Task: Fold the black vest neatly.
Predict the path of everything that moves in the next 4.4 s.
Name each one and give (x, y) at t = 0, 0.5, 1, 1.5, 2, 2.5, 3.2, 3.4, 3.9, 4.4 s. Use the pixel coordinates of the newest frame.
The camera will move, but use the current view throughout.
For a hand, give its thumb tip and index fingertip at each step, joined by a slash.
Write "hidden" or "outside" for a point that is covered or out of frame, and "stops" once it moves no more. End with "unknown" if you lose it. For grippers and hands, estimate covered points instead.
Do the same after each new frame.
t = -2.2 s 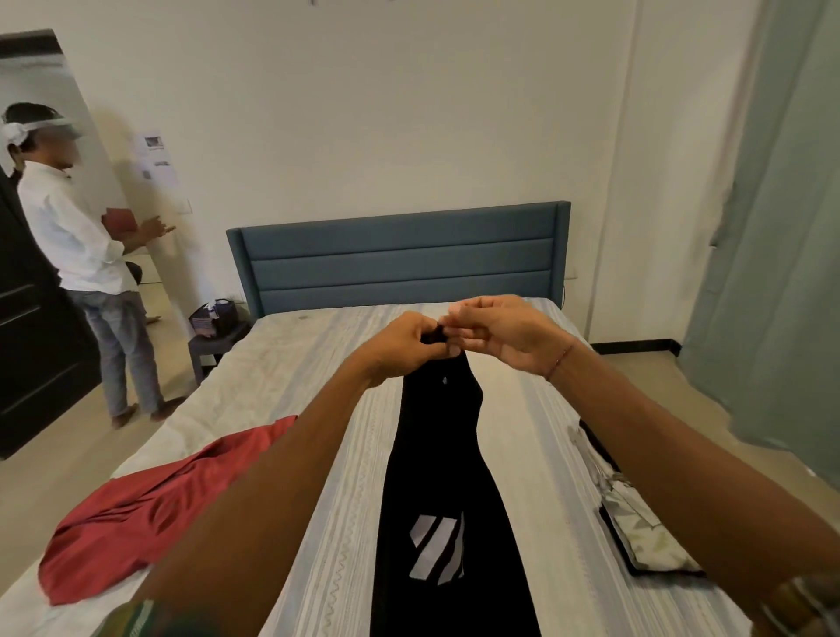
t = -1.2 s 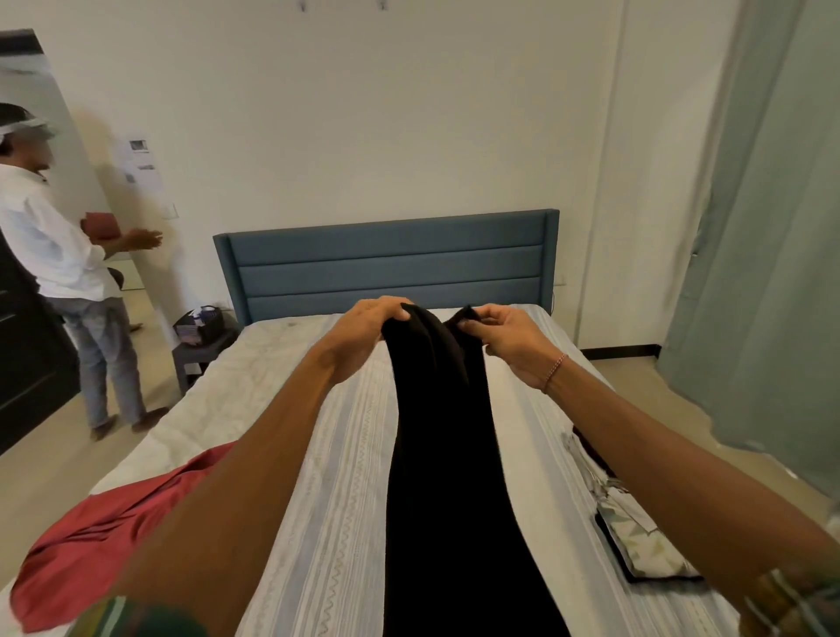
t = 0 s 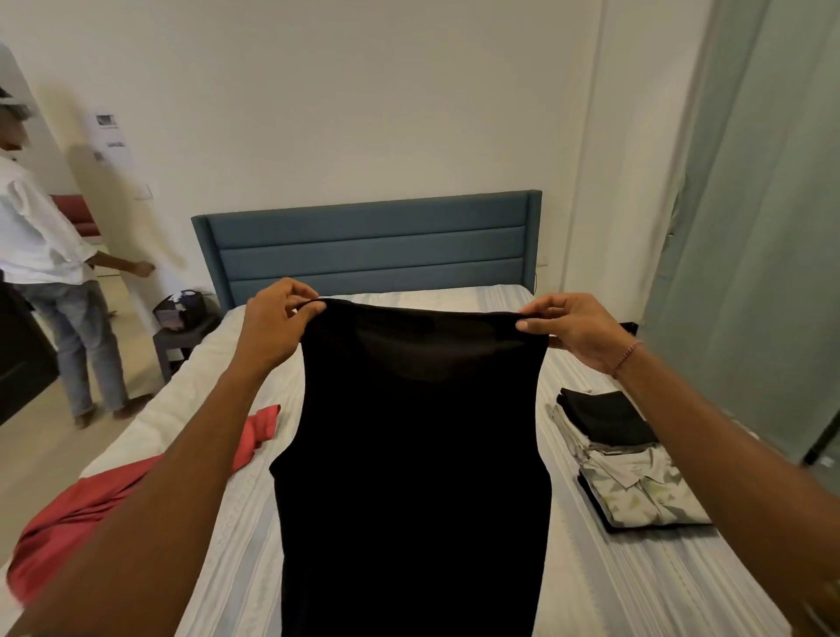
black sleeveless vest: (415, 499) (488, 532) (473, 495) (471, 502) (467, 504) (465, 504) (465, 517) (466, 526) (463, 510) (458, 507)
left hand: (321, 302)/(316, 299) (356, 330)/(354, 326) (388, 366)/(388, 370) (419, 422)/(418, 425) (422, 427)/(420, 429) (419, 422)/(416, 425) (399, 480)/(393, 482) (394, 481)/(390, 482) (378, 477)/(377, 484) (382, 486)/(380, 487)
right hand: (523, 325)/(519, 318) (577, 330)/(579, 330) (527, 364)/(530, 364) (516, 423)/(517, 423) (500, 425)/(503, 426) (495, 420)/(501, 421) (532, 478)/(535, 479) (501, 471)/(504, 463) (383, 482)/(378, 478) (378, 476)/(380, 474)

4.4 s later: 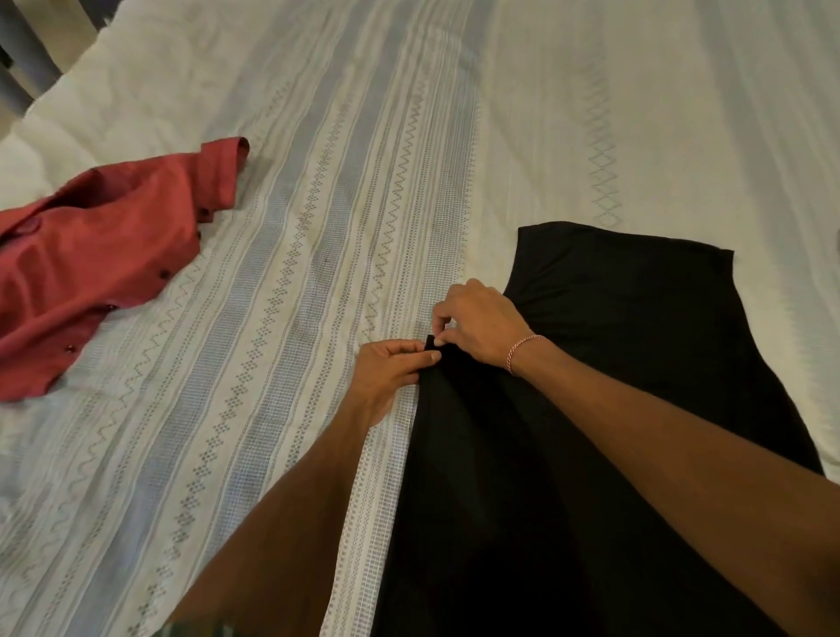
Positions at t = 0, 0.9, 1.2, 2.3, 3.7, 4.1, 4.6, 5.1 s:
black sleeveless vest: (610, 453) (599, 453) (605, 466) (634, 606) (645, 634) outside outside outside
left hand: (440, 358)/(434, 353) (419, 352)/(426, 361) (420, 356)/(424, 362) outside outside outside outside outside
right hand: (433, 333)/(437, 329) (415, 342)/(423, 334) (424, 378)/(428, 349) outside/(363, 597) outside outside outside outside

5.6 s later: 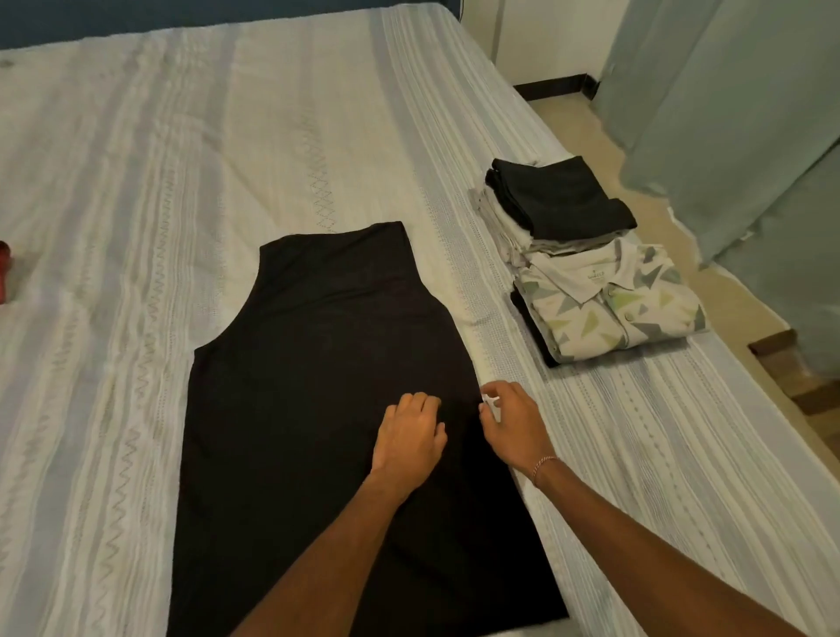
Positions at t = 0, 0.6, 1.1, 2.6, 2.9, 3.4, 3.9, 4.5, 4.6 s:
black sleeveless vest: (341, 427) (330, 409) (328, 410) (351, 401) (360, 399) stops
left hand: (446, 417)/(443, 393) (423, 327)/(410, 303) (426, 329)/(405, 308) (334, 260)/(315, 248) (271, 247)/(267, 260) (270, 238)/(264, 242) (316, 272)/(305, 252) (274, 348)/(262, 324) (256, 356)/(233, 335)
right hand: (482, 403)/(481, 389) (429, 324)/(431, 311) (437, 316)/(439, 311) (393, 242)/(409, 242) (388, 233)/(400, 239) (392, 224)/(400, 230) (360, 270)/(369, 249) (411, 328)/(421, 303) (423, 317)/(444, 298)

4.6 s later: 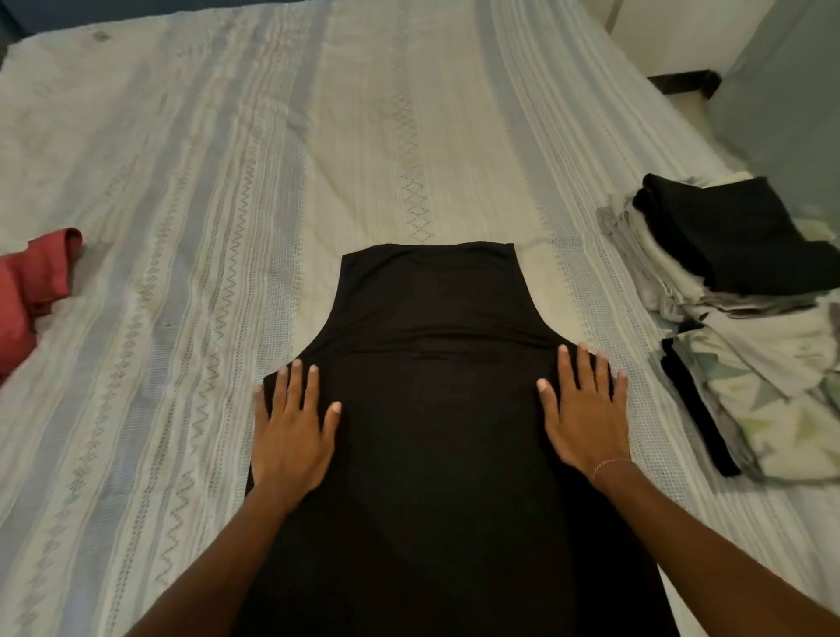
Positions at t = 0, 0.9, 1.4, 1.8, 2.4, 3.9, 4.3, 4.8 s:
black sleeveless vest: (440, 444) (440, 444) (440, 444) (440, 444) (440, 444) (405, 462) (395, 451) (392, 444)
left hand: (333, 404)/(307, 370) outside/(371, 583) outside outside outside (671, 601)/(669, 620) (540, 580)/(539, 592) (448, 589)/(447, 606)
right hand: (547, 381)/(570, 354) (512, 612)/(522, 547) outside outside outside outside outside outside

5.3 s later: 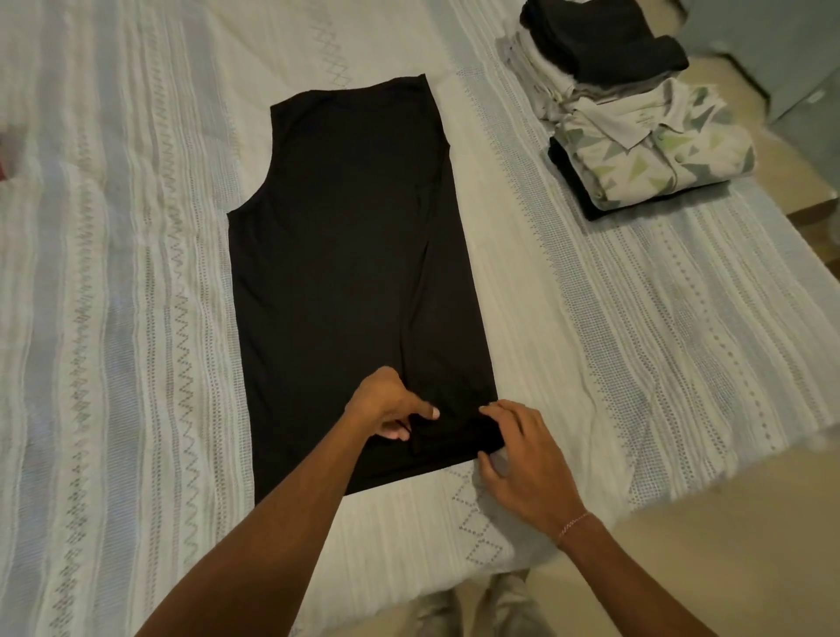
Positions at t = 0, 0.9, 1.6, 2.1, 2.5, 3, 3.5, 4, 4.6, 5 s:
black sleeveless vest: (357, 278) (360, 283) (353, 275) (360, 265) (360, 259) (357, 252) (350, 254) (357, 257) (357, 247) (357, 242)
left hand: (437, 414)/(410, 409) (439, 436)/(436, 445) (450, 442)/(437, 458) (410, 252)/(406, 260) (426, 197)/(408, 199) (403, 178)/(400, 182) (377, 194)/(365, 194) (412, 117)/(403, 117) (403, 77)/(401, 85) (403, 79)/(394, 85)
right hand: (478, 452)/(483, 414) (491, 440)/(486, 428) (503, 460)/(507, 438) (457, 288)/(457, 277) (455, 216)/(455, 224) (450, 208)/(457, 226) (396, 197)/(405, 180) (427, 115)/(433, 104) (417, 116)/(410, 98) (374, 175)/(394, 164)

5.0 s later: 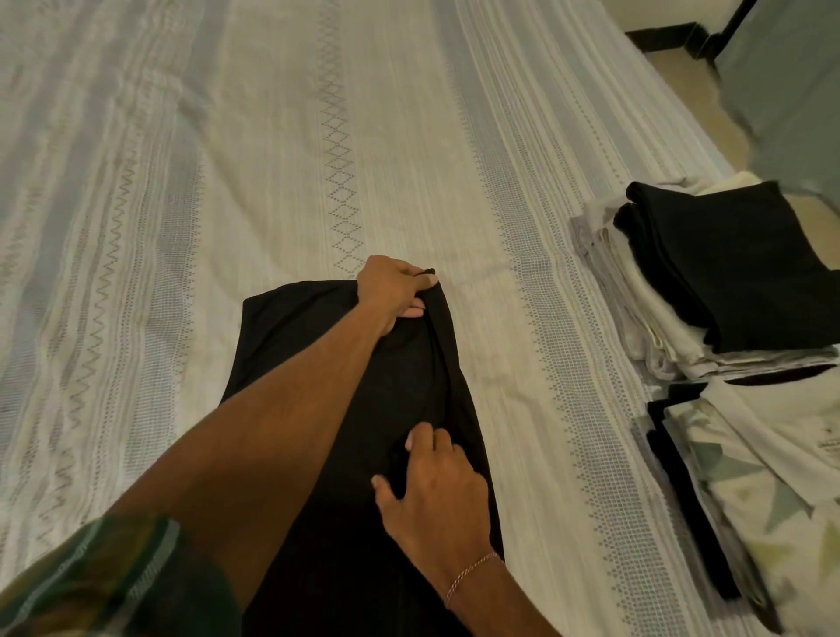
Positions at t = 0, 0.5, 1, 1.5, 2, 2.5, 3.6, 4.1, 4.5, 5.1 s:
black sleeveless vest: (328, 558) (309, 564) (301, 562) (303, 586) (299, 614) outside outside outside outside outside
left hand: (436, 280)/(424, 279) (421, 268)/(407, 277) (406, 293)/(384, 289) (371, 441)/(331, 453) (329, 507)/(312, 526) (321, 605)/(319, 613) outside outside outside outside
right hand: (367, 466)/(403, 433) (336, 466)/(344, 440) (314, 492)/(328, 461) (343, 540)/(351, 515) outside/(342, 613) outside outside outside outside outside

